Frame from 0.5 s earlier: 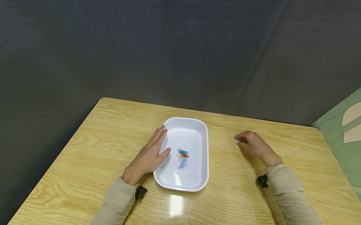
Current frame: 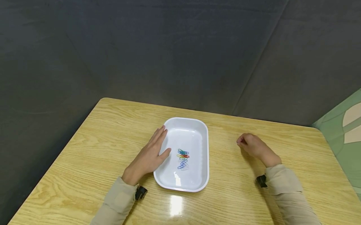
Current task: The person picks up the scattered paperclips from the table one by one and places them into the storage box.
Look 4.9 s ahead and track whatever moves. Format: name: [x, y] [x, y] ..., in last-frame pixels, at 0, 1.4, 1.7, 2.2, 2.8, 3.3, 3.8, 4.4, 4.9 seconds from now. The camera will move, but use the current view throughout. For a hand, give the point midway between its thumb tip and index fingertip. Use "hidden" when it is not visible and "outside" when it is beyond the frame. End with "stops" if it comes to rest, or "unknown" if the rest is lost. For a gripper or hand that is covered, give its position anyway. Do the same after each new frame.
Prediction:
white paperclip: hidden hidden [237, 143] [232, 141] [227, 138] [218, 138] [208, 139] [195, 142] [189, 146]
right hand: [242, 144] [241, 144] [241, 144] [238, 143] [231, 141] [223, 140] [212, 141] [199, 144] [193, 147]

